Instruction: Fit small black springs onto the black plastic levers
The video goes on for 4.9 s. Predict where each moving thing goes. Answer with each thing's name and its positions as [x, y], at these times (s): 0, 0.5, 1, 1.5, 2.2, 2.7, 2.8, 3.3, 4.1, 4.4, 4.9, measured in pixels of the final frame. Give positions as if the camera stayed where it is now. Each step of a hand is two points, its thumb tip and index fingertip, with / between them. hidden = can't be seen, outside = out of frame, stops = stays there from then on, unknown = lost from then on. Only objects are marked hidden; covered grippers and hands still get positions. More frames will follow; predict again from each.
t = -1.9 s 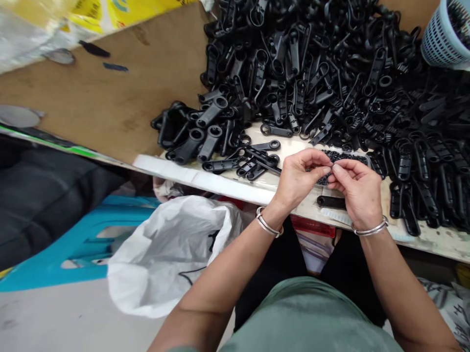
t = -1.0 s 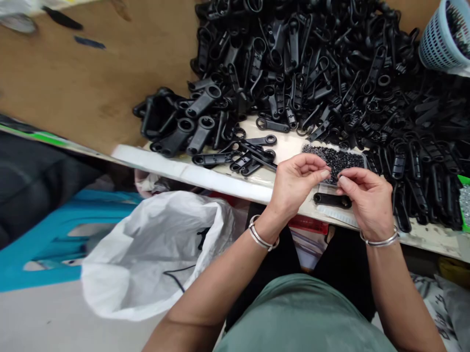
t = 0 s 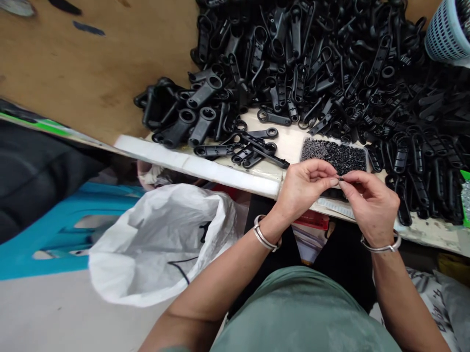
small black spring: [339, 179] [340, 182] [343, 185] [345, 188] [345, 193] [345, 193] [346, 192] [346, 194] [359, 197] [356, 200] [353, 198]
left hand: [344, 180]/[337, 175] [342, 186]/[339, 181] [341, 188]/[343, 187] [343, 189]/[345, 188] [340, 193]/[347, 193] [342, 195]/[344, 191] [342, 195]/[345, 191] [344, 198]/[344, 194] [324, 196]/[325, 195] [322, 198]/[325, 204] [327, 201]/[328, 207]
right hand: [344, 182]/[341, 179] [347, 188]/[335, 185] [349, 191]/[339, 188] [351, 191]/[345, 190] [350, 195]/[344, 196] [351, 194]/[345, 195] [352, 195]/[345, 195] [350, 198]/[348, 195] [364, 199]/[362, 197] [361, 202]/[357, 201] [359, 200]/[354, 200]

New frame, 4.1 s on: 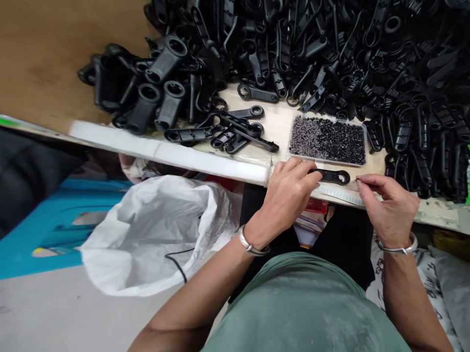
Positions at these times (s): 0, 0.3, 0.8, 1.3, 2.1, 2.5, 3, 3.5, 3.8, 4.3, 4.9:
small black spring: [356, 179] [353, 182] [350, 181] [343, 179] [343, 182] [351, 183] hidden hidden hidden hidden hidden
left hand: [317, 180]/[319, 179] [315, 183]/[319, 189] [321, 185]/[322, 192] [324, 186]/[324, 192] [322, 185]/[324, 190] [322, 186]/[323, 192] [321, 186]/[324, 193] [322, 189]/[334, 187] [322, 192]/[337, 190] [323, 193]/[337, 190] [321, 188]/[332, 172]
right hand: [362, 181]/[359, 179] [358, 185]/[354, 184] [356, 183]/[351, 183] [349, 182]/[345, 181] [349, 184]/[346, 182] [357, 185]/[352, 186] [346, 189]/[339, 191] [346, 185]/[340, 182] [348, 185]/[341, 181] [347, 182]/[341, 181] [359, 180]/[360, 175]

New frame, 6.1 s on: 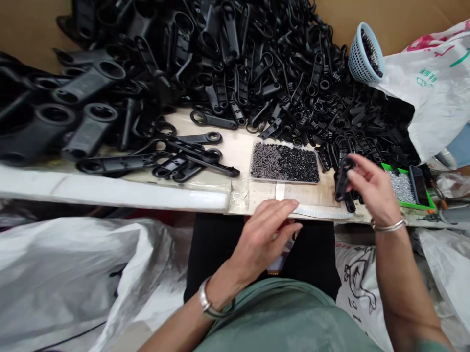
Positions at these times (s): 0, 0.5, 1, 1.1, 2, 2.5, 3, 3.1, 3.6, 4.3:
black plastic lever: [206, 162] [206, 162] [213, 166] [214, 161] [297, 199] [302, 201] [305, 203] [304, 201] [304, 205] [300, 199]
left hand: [297, 220]/[300, 205] [216, 183]/[220, 182] [215, 160]/[221, 170] [216, 159]/[220, 166] [293, 204]/[294, 198] [297, 207]/[300, 204] [300, 208]/[303, 201] [299, 207]/[302, 201] [298, 208]/[303, 199] [293, 206]/[295, 199]
right hand: [345, 170]/[347, 154] [338, 148]/[331, 139] [339, 150]/[334, 146] [338, 155]/[335, 149] [312, 193]/[306, 187] [307, 201]/[306, 189] [312, 208]/[304, 193] [311, 203]/[306, 187] [312, 207]/[302, 195] [309, 204]/[304, 190]

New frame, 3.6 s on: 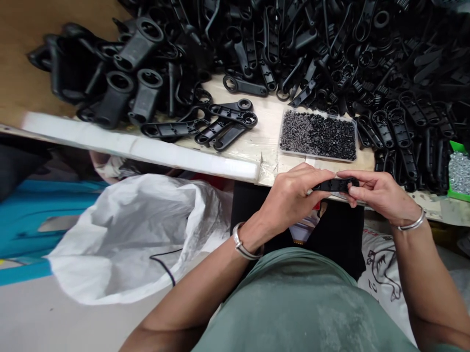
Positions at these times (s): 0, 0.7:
left hand: [329, 188]/[336, 178] [322, 184]/[326, 177]

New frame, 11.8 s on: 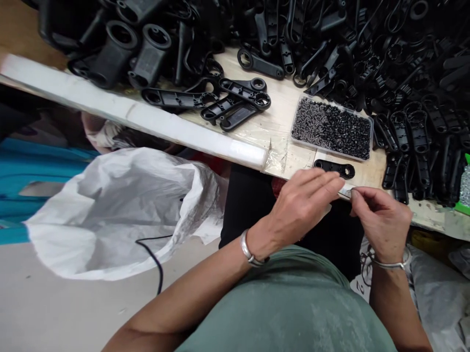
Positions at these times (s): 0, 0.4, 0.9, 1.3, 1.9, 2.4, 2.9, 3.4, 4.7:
black plastic lever: [334, 169] [335, 172] [336, 172] [336, 172] [336, 172] [336, 172] [334, 173] [334, 173] [346, 174]
small black spring: [351, 192] [356, 176] [347, 176] [348, 177] [348, 178] [349, 175] hidden hidden hidden
left hand: [337, 192]/[346, 184] [329, 175]/[329, 179] [329, 178]/[329, 181] [328, 175]/[328, 181] [328, 174]/[328, 182] [329, 176]/[328, 183] [327, 175]/[330, 181] [332, 182]/[338, 181] [327, 180]/[350, 179]
right hand: [352, 191]/[349, 193] [359, 177]/[353, 178] [348, 180]/[345, 181] [350, 182]/[346, 181] [353, 182]/[349, 184] [352, 177]/[347, 180] [349, 177]/[348, 190] [351, 176]/[348, 186] [370, 181]/[365, 170]

